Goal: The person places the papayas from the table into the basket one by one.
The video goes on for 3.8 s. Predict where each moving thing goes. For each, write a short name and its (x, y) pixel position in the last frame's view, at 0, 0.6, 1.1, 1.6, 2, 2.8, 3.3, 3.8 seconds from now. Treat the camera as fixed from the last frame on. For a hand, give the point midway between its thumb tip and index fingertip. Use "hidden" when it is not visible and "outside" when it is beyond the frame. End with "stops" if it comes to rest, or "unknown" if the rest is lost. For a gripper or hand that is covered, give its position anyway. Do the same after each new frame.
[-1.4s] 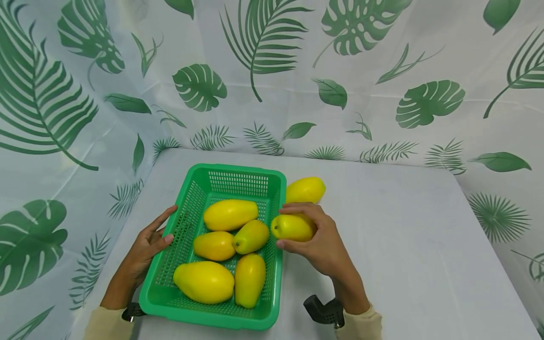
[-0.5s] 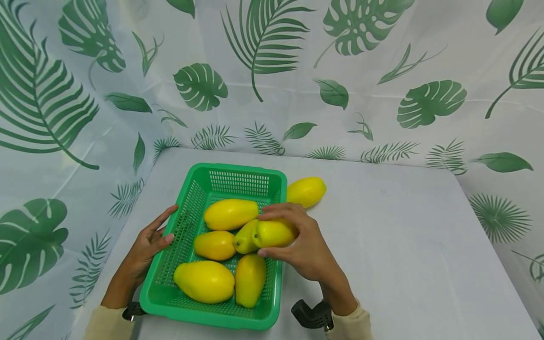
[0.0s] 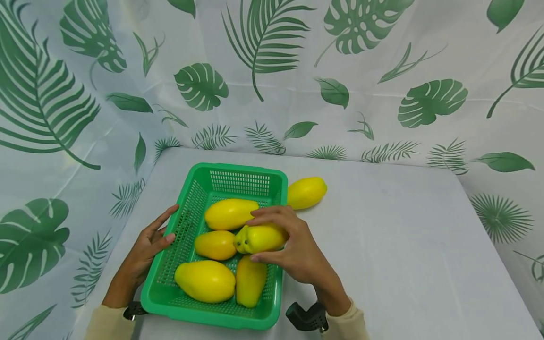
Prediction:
yellow papaya with green tip: (266, 239) (251, 254) (254, 247) stops
right hand: (258, 240) (249, 245) (270, 225) (285, 214) (292, 207) stops

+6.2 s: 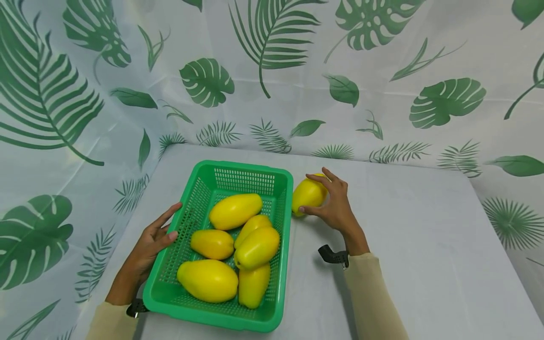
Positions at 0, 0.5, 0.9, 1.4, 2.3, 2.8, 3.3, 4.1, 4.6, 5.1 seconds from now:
large yellow papaya: (310, 194) (309, 193) (308, 192) (310, 193) (316, 183) (316, 179) (302, 180) (259, 194) stops
right hand: (312, 193) (311, 193) (308, 194) (310, 193) (317, 184) (315, 180) (301, 183) (283, 193) (285, 193) (288, 187)

